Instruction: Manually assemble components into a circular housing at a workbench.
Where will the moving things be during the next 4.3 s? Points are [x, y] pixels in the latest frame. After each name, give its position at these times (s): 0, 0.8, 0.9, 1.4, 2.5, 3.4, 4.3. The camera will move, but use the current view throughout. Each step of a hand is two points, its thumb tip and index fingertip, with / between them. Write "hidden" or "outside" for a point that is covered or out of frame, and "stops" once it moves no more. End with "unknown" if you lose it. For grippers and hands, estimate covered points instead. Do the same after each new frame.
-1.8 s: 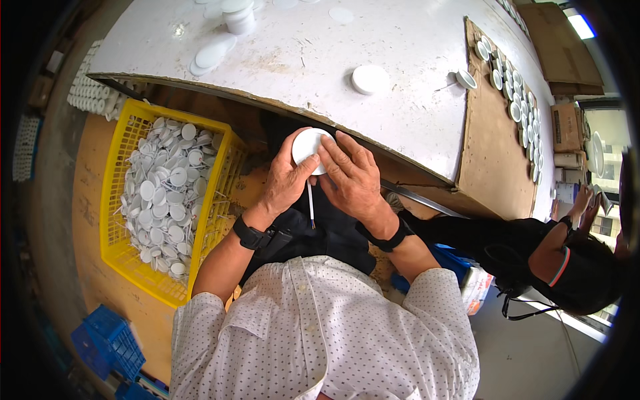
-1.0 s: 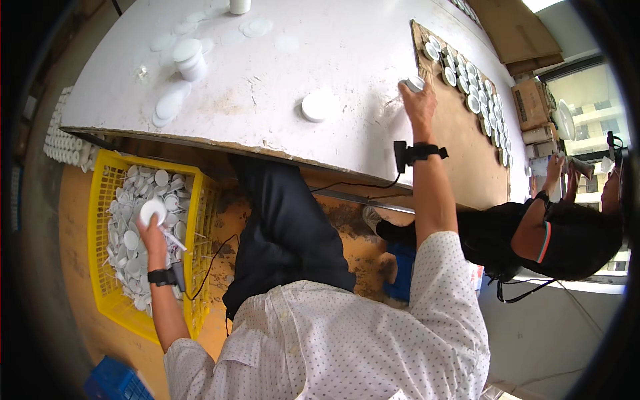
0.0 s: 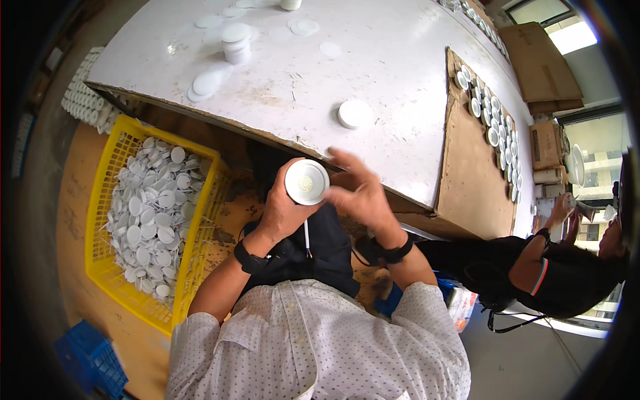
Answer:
white round lamp housing with wire: [307, 182] [292, 186] [296, 183] [299, 183] hidden hidden hidden
thin white diffuser disc: [354, 112] [354, 138] [343, 147] [297, 182] hidden hidden hidden
thin white diffuser disc: hidden hidden hidden [353, 113] [353, 113] [351, 136] hidden
left hand: [321, 201]/[302, 158] [303, 205]/[288, 167] [303, 203]/[291, 164] [302, 192]/[296, 165] [132, 210]/[123, 209] [261, 203]/[265, 194] [339, 179]/[343, 175]
right hand: [328, 184]/[343, 143] [366, 138]/[360, 141] [355, 151]/[347, 149] [315, 206]/[305, 185] [368, 143]/[376, 132] [363, 141]/[352, 138] [417, 140]/[411, 138]

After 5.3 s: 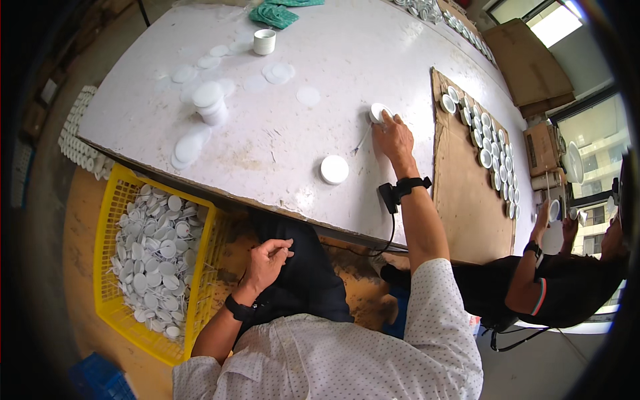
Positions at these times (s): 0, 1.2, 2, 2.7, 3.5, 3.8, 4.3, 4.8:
white round lamp housing with wire: [380, 114] [305, 249] [293, 256] [197, 235] hidden hidden hidden hidden
thin white diffuser disc: [379, 112] [306, 248] [293, 256] [197, 236] hidden hidden hidden hidden
thin white diffuser disc: [335, 168] [335, 168] [335, 168] [335, 168] [338, 166] [353, 167] [429, 151] [413, 152]
left hand: [284, 248]/[288, 244] [308, 253]/[305, 231] [296, 258]/[295, 240] [201, 241]/[196, 230] [224, 260]/[224, 253] [245, 264]/[248, 256] [256, 267]/[260, 260] [264, 270]/[268, 262]
right hand: [378, 128]/[386, 111] [324, 266]/[327, 233] [303, 246]/[303, 240] [332, 202]/[340, 190] [349, 161]/[348, 168] [363, 165]/[356, 168] [432, 148]/[429, 150] [420, 147]/[417, 151]

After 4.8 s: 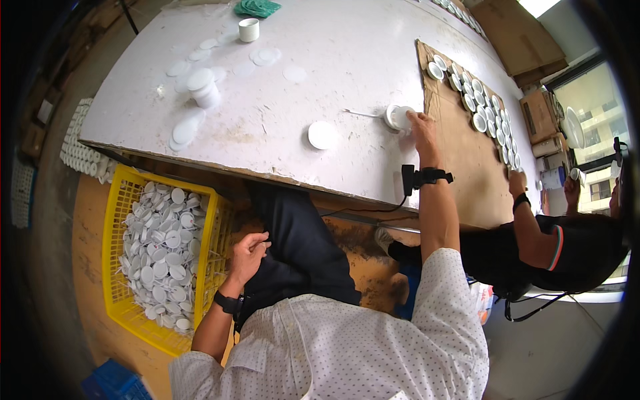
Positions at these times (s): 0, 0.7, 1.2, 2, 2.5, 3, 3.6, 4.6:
white round lamp housing with wire: [394, 118] [394, 118] [395, 118] [423, 173] [385, 216] [323, 228] hidden hidden
white round lamp housing with wire: hidden hidden hidden hidden hidden hidden [419, 119] [338, 170]
thin white diffuser disc: [403, 117] [406, 132] [414, 166] [396, 174] [366, 205] [325, 218] hidden hidden
left hand: [264, 244]/[268, 235] [352, 191]/[352, 171] [384, 138]/[366, 107] [393, 187]/[391, 154] [362, 223]/[356, 185] [324, 213]/[322, 207] [157, 256]/[151, 256] [308, 227]/[298, 194]
right hand: [409, 111]/[407, 117] [414, 129]/[406, 124] [415, 163]/[413, 161] [401, 173]/[401, 163] [369, 200]/[369, 185] [330, 212]/[330, 201] [344, 175]/[351, 159] [334, 188]/[354, 145]

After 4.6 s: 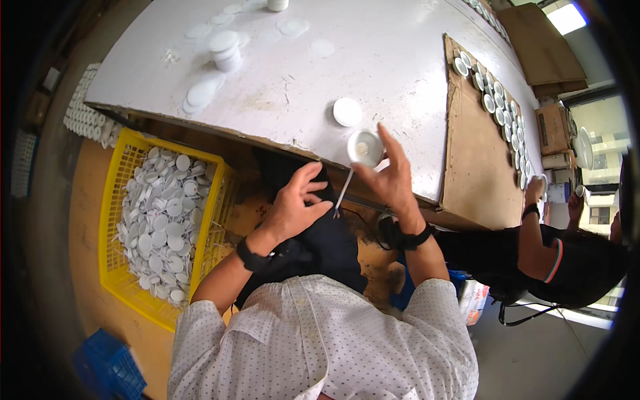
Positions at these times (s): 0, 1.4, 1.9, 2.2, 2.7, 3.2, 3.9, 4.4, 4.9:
white round lamp housing with wire: [366, 149] [299, 193] [306, 185] [302, 187] [292, 190] hidden hidden hidden hidden
white round lamp housing with wire: hidden hidden hidden hidden hidden hidden [451, 123] [325, 194] [282, 209]
thin white diffuser disc: [347, 111] [350, 139] [307, 183] [304, 185] [294, 188] hidden hidden hidden hidden
left hand: [325, 205]/[318, 169] [314, 211]/[298, 174] [313, 200]/[306, 167] [306, 188]/[304, 169] [292, 190]/[291, 170] [151, 226]/[140, 225] [218, 221]/[218, 214] [318, 215]/[315, 172] [286, 230]/[277, 192]
right hand: [355, 167]/[381, 126] [362, 144]/[359, 135] [328, 202]/[318, 188] [318, 207]/[310, 190] [309, 207]/[302, 194] [358, 180]/[360, 164] [440, 124]/[460, 122] [334, 210]/[332, 164] [350, 109]/[368, 104]

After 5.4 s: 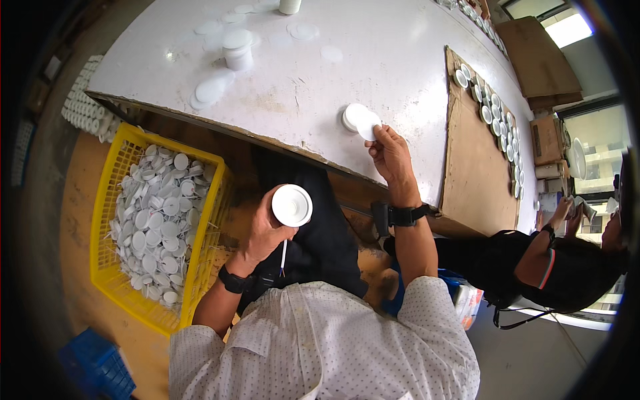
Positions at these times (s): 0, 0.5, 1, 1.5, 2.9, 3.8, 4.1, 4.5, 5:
white round lamp housing with wire: [292, 205] [309, 188] [303, 193] [201, 187] hidden hidden hidden hidden hidden
white round lamp housing with wire: hidden hidden hidden hidden [458, 132] [359, 177] [306, 202] [288, 198] [293, 203]
thin white diffuser disc: [369, 126] [320, 188] [304, 193] [201, 187] hidden hidden hidden hidden hidden
left hand: [296, 226]/[289, 188] [318, 207]/[305, 169] [308, 201]/[301, 175] [198, 187]/[197, 177] [241, 197]/[246, 191] [330, 209]/[332, 165] [308, 221]/[297, 176] [294, 220]/[278, 177] [297, 224]/[282, 184]
right hand: [376, 126]/[370, 128] [326, 180]/[321, 180] [307, 188]/[321, 189] [337, 174]/[339, 173] [412, 134]/[433, 125] [362, 188]/[388, 146] [308, 224]/[318, 170] [359, 120]/[374, 108] [373, 111]/[375, 122]

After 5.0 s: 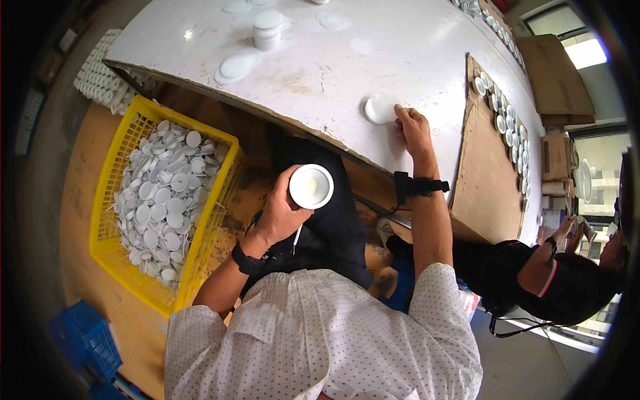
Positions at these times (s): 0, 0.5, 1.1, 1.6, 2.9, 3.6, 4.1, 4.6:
white round lamp housing with wire: [311, 186] [320, 172] [320, 179] [260, 172] hidden hidden hidden hidden
white round lamp housing with wire: hidden hidden hidden hidden [482, 154] [337, 176] [308, 189] [320, 175]
thin white diffuser disc: [384, 108] [351, 163] [318, 179] [259, 172] hidden hidden hidden hidden
thin white diffuser disc: hidden [378, 109] [378, 109] [378, 109] [378, 109] [378, 109] [381, 108] [376, 141]
left hand: [313, 208]/[302, 166] [323, 194]/[311, 152] [324, 186]/[314, 160] [254, 166]/[255, 159] [209, 201]/[210, 194] [342, 196]/[333, 154] [321, 206]/[305, 170] [325, 191]/[316, 153]
right hand: [395, 106]/[396, 117] [360, 159]/[354, 161] [324, 176]/[336, 178] [345, 168]/[348, 167] [477, 149]/[492, 158] [337, 195]/[356, 146] [388, 107]/[394, 108] [385, 144]/[377, 139]

